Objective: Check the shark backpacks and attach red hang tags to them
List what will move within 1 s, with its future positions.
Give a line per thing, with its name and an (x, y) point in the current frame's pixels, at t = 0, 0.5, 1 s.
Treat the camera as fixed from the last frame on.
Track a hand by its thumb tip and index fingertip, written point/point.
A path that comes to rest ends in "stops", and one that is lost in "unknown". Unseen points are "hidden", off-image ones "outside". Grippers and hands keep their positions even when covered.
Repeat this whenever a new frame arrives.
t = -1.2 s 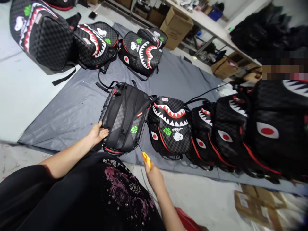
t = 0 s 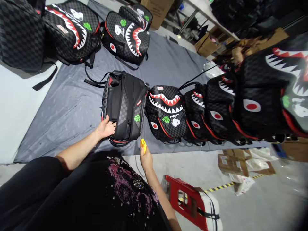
yellow air blow gun with hose: (143, 146) (132, 159) (135, 154)
left hand: (108, 114)/(120, 118) (112, 115)/(122, 118) (127, 137)/(131, 128)
right hand: (143, 149)/(143, 148) (134, 163)/(135, 162) (134, 155)/(134, 157)

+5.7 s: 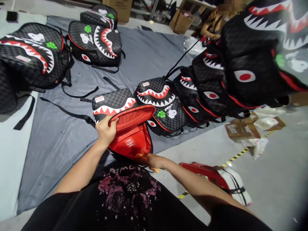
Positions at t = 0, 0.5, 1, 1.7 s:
yellow air blow gun with hose: (147, 160) (132, 137) (134, 136) (161, 148)
right hand: (144, 159)/(147, 162) (130, 140)/(133, 137) (134, 140)/(136, 138) (158, 148)/(163, 156)

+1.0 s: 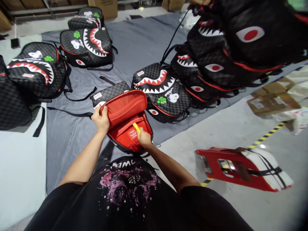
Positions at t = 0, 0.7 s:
yellow air blow gun with hose: (137, 129) (163, 135)
right hand: (137, 132)/(140, 131) (160, 135)/(167, 142)

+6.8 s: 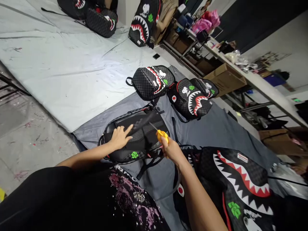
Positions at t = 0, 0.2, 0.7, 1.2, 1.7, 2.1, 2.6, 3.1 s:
yellow air blow gun with hose: (162, 136) (168, 143) (169, 152) (173, 177) (168, 182) (143, 186) (135, 176) (138, 173)
black checkered shark backpack: (134, 136) (134, 135) (136, 134) (138, 136) (141, 138) (141, 137) (142, 135) (144, 133)
left hand: (130, 134)/(129, 127) (130, 139)/(133, 129) (132, 162)/(140, 150) unknown
right hand: (158, 139)/(157, 140) (162, 145)/(162, 149) (168, 153)/(169, 159) (178, 175)/(177, 180) (167, 185)/(167, 184) (141, 189)/(142, 192) (134, 177)/(135, 179) (136, 174)/(137, 176)

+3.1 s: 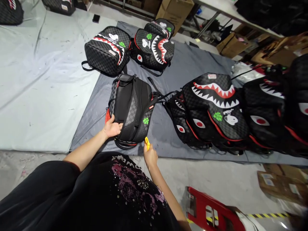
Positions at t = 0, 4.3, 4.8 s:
black checkered shark backpack: (132, 110) (136, 117) (141, 114)
left hand: (113, 115)/(127, 121) (141, 105)/(134, 112) (147, 109)/(138, 115)

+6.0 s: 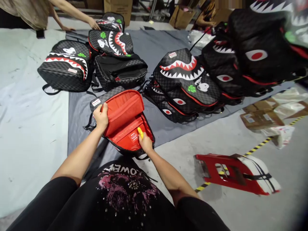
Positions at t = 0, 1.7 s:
yellow air blow gun with hose: (141, 133) (156, 137)
left hand: (107, 102)/(105, 112) (135, 134)/(134, 119)
right hand: (137, 138)/(139, 136) (151, 132)/(152, 138)

